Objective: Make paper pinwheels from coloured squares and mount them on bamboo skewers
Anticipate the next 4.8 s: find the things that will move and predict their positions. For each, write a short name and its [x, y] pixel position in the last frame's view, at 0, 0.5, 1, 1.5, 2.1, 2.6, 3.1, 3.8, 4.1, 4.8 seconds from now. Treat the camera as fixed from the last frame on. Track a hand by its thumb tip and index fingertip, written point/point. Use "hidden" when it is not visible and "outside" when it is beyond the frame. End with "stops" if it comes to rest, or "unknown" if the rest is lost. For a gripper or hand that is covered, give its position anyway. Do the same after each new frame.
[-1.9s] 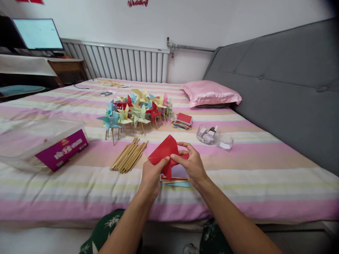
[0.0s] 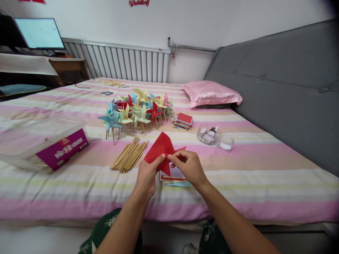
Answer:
red paper pinwheel: [163, 152] [165, 152] [165, 152] [162, 152] [171, 155] [173, 166] [172, 169] [157, 155] [160, 155] [164, 153]
left hand: [167, 154]/[164, 153] [168, 155]/[167, 154] [169, 155]/[167, 154] [165, 152]/[162, 150] [169, 155]/[169, 155] [174, 162]/[174, 165] [174, 166]/[174, 165] [156, 153]/[152, 149] [160, 155]/[157, 151] [165, 154]/[163, 151]
right hand: [169, 156]/[170, 162] [170, 155]/[173, 161] [170, 155]/[174, 162] [168, 156]/[181, 141] [174, 153]/[177, 157] [175, 163]/[179, 166] [173, 165]/[175, 166] [168, 169]/[161, 161] [163, 168]/[160, 167] [168, 157]/[168, 162]

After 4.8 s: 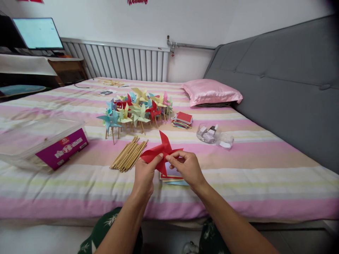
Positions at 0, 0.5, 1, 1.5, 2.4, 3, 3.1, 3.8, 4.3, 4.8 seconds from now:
red paper pinwheel: [163, 152] [165, 152] [165, 153] [168, 155] [172, 168] [162, 160] [158, 158] [158, 157] [160, 155] [161, 154]
left hand: [164, 153]/[162, 150] [167, 154]/[166, 151] [167, 154]/[164, 152] [170, 155]/[167, 152] [175, 167]/[168, 171] [163, 159]/[159, 161] [158, 156]/[156, 156] [158, 156]/[156, 154] [161, 156]/[160, 155] [163, 156]/[162, 154]
right hand: [167, 156]/[167, 161] [169, 155]/[169, 160] [167, 156]/[171, 160] [170, 153]/[179, 143] [173, 166]/[173, 151] [176, 152]/[179, 141] [179, 151]/[179, 146] [162, 168]/[159, 168] [164, 161]/[163, 163] [166, 158]/[168, 163]

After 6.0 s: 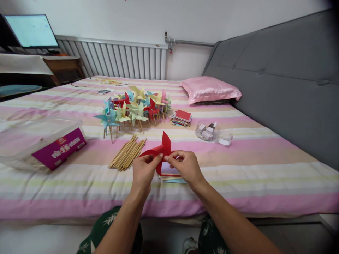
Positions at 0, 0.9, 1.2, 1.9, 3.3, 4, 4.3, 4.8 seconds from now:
small metal thumbtack: hidden hidden hidden [187, 147] [162, 159] stops
left hand: [165, 154]/[163, 155] [158, 154]/[157, 154] [160, 154]/[157, 156] [161, 155]/[159, 158] [163, 155]/[158, 162] [165, 156]/[161, 164] [166, 156]/[160, 165] [167, 157]/[166, 162]
right hand: [165, 157]/[167, 161] [192, 153]/[190, 152] [193, 154]/[190, 154] [190, 150]/[186, 150] [162, 161]/[162, 161] [165, 158]/[165, 156] [166, 157]/[165, 157] [166, 156]/[169, 157]

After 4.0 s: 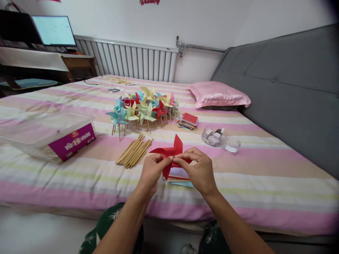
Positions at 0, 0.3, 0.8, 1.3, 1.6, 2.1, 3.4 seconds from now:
right hand: [174, 158]/[174, 157] [175, 158]/[174, 157] [175, 157]/[178, 158] [175, 157]/[173, 155] [175, 158]/[173, 156] [175, 157]/[174, 156] [181, 152]/[177, 157]

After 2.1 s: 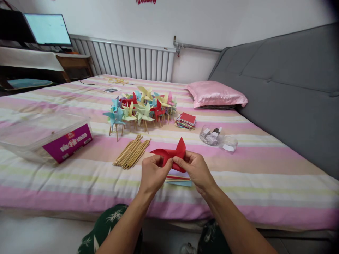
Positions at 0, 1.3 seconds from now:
right hand: [173, 157]/[171, 156] [179, 152]/[175, 157]

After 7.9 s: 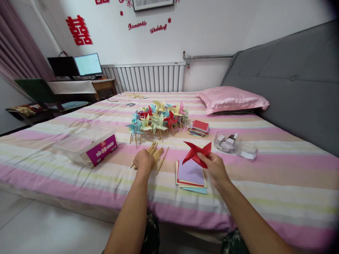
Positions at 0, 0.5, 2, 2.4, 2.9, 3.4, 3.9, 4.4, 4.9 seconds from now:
red paper pinwheel: [197, 153] [196, 153] [186, 163] [186, 164] [183, 168] stops
left hand: [154, 153]/[149, 156] [152, 151]/[151, 151] [175, 162]/[177, 162] [175, 161]/[177, 162] [174, 160]/[175, 163] [173, 160]/[173, 164] stops
right hand: [198, 152]/[198, 153] [198, 152]/[197, 153] [193, 163]/[193, 161] [193, 164]/[193, 162] [192, 167]/[190, 166] stops

